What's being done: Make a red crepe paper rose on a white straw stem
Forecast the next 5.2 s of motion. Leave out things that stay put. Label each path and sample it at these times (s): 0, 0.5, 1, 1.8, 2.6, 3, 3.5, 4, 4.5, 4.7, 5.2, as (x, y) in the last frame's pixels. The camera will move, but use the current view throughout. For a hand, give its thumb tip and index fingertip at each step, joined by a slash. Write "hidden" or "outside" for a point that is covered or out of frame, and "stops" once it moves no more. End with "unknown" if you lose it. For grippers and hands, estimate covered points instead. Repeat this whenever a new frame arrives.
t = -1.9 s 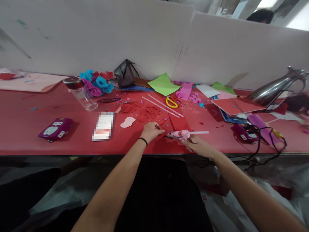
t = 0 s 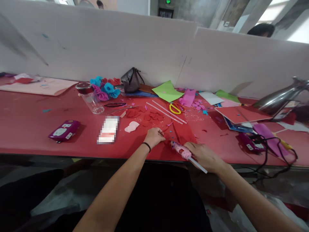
pink hot glue gun: (183, 151) (201, 126) stops
straw stem with red paper bud: (167, 128) (164, 127) (150, 124) (149, 105) (157, 108) stops
red crepe paper petal: hidden hidden (154, 123) (164, 109) (163, 108) stops
left hand: (165, 140)/(163, 137) (164, 138)/(161, 135) (156, 130)/(154, 127) (152, 107)/(154, 108) (159, 110)/(155, 111) stops
right hand: (189, 156)/(187, 153) (205, 131)/(201, 129) (157, 125)/(155, 125) (165, 107)/(165, 108) (166, 105)/(166, 106) (165, 105)/(165, 106) (164, 105)/(164, 107) stops

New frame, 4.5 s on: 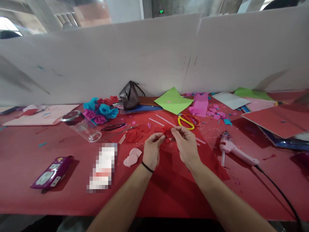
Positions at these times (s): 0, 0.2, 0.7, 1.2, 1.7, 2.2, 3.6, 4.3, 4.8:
red crepe paper petal: (168, 132) (168, 132) (168, 131) (169, 130) (168, 128) (166, 126) (163, 130) stops
left hand: (166, 137)/(162, 135) (167, 137)/(162, 135) (167, 137)/(162, 134) (166, 136)/(163, 134) (166, 137)/(161, 134) (158, 131)/(158, 132) (164, 135)/(162, 139) (163, 136)/(159, 135) (164, 138)/(161, 138)
right hand: (171, 128)/(171, 132) (171, 128)/(171, 132) (172, 128)/(172, 132) (173, 130)/(172, 128) (166, 137)/(166, 135) (162, 138)/(162, 136) (161, 142)/(161, 141) (161, 143)/(161, 142) (160, 143)/(162, 144)

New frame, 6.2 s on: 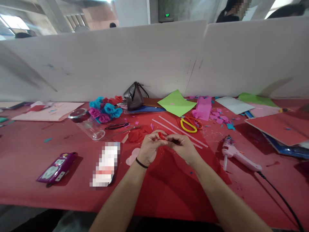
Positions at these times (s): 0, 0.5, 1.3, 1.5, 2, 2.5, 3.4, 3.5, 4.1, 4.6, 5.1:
straw stem with red paper bud: (163, 137) (165, 134) (164, 134) (163, 134) (164, 134) (163, 133) (161, 129) (161, 128) (157, 130) (167, 132) (169, 134)
red crepe paper petal: (162, 135) (164, 131) (163, 132) (163, 132) (163, 132) (162, 131) (159, 125) (160, 125) (155, 126) (168, 131) (170, 132)
left hand: (169, 143)/(164, 142) (170, 141)/(166, 138) (168, 139)/(166, 141) (168, 138)/(167, 138) (168, 137)/(168, 139) (165, 135)/(164, 139) (163, 135)/(164, 132) (164, 135)/(164, 131) (161, 132)/(159, 135) (169, 136)/(165, 137) (168, 137)/(166, 137)
right hand: (163, 143)/(164, 146) (164, 141)/(165, 142) (164, 141)/(165, 142) (166, 140)/(166, 143) (166, 140)/(164, 142) (165, 140)/(162, 138) (164, 140)/(163, 143) (164, 140)/(163, 143) (163, 140)/(162, 143) (166, 139)/(166, 133) (166, 139)/(168, 129)

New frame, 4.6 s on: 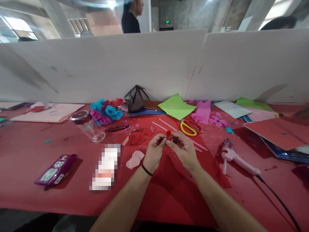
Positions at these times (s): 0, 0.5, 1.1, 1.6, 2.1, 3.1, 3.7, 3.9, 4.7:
pink hot glue gun: (236, 158) (236, 158) (236, 158) (236, 158) (232, 155) (197, 155) (196, 154) (194, 156) (225, 158)
straw stem with red paper bud: (168, 135) (170, 136) (161, 131) (147, 126) (159, 129) (174, 137) (174, 139) (174, 139) (170, 133)
red crepe paper petal: (168, 133) (170, 135) (162, 128) (147, 124) (160, 126) (175, 135) (176, 137) (175, 137) (171, 130)
left hand: (169, 139)/(166, 140) (169, 140)/(167, 140) (163, 135)/(160, 135) (150, 130)/(149, 132) (162, 135)/(160, 135) (173, 142)/(172, 143) (174, 143)/(173, 145) (174, 143)/(173, 145) (169, 142)/(165, 143)
right hand: (167, 142)/(167, 136) (167, 142)/(169, 132) (170, 143)/(166, 143) (191, 144)/(188, 137) (240, 163)/(235, 156) (191, 162)/(193, 161) (190, 159)/(192, 161) (190, 161)/(192, 164) (222, 163)/(224, 156)

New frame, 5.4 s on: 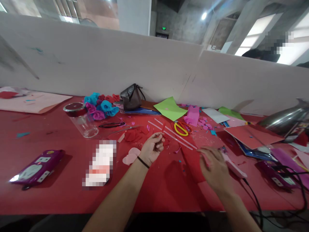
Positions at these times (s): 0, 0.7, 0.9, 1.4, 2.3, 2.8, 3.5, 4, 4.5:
straw stem with red paper bud: (163, 130) (125, 117) (118, 117) (121, 117) (154, 126) (155, 127) (132, 119) (145, 126) (150, 128)
red crepe paper petal: (164, 127) (124, 114) (117, 114) (120, 114) (154, 123) (154, 125) (132, 115) (141, 121) (150, 125)
red crepe paper petal: hidden hidden hidden (140, 133) (170, 128) (166, 137) (157, 139) (156, 135) (157, 135)
left hand: (164, 137)/(162, 136) (130, 124)/(127, 124) (123, 123)/(120, 123) (126, 124)/(123, 124) (154, 133)/(151, 132) (157, 135)/(153, 133) (137, 126)/(134, 126) (146, 130)/(143, 129) (158, 137)/(153, 135)
right hand: (202, 157)/(196, 152) (145, 135)/(146, 135) (148, 134)/(146, 134) (142, 133)/(140, 133) (165, 132)/(165, 130) (162, 138)/(162, 137) (155, 142)/(152, 134) (159, 133)/(157, 134) (158, 135)/(159, 130)

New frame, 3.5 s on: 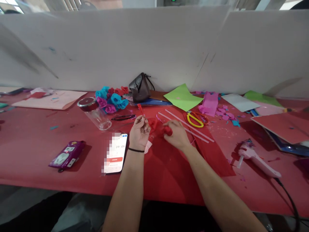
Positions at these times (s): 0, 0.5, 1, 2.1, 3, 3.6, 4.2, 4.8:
straw stem with red paper bud: (141, 110) (154, 118) (160, 119) (160, 119) (159, 119) (161, 118) (164, 118) (166, 121)
red crepe paper petal: (140, 107) (150, 112) (160, 117) (160, 118) (159, 117) (161, 116) (164, 116) hidden
red crepe paper petal: (168, 130) (166, 126) (167, 127) (169, 129) (173, 128) (169, 127) (173, 120) (170, 119)
left hand: (146, 118)/(142, 118) (155, 122)/(152, 121) (168, 129)/(163, 126) (170, 127)/(167, 127) (163, 123)/(160, 128) (171, 128)/(165, 129) (167, 124)/(163, 125) (171, 125)/(167, 125)
right hand: (165, 134)/(162, 125) (169, 125)/(168, 125) (168, 127)/(170, 122) (170, 126)/(169, 127) (171, 129)/(170, 126) (170, 126)/(170, 124) (177, 122)/(178, 120) (172, 123)/(175, 123)

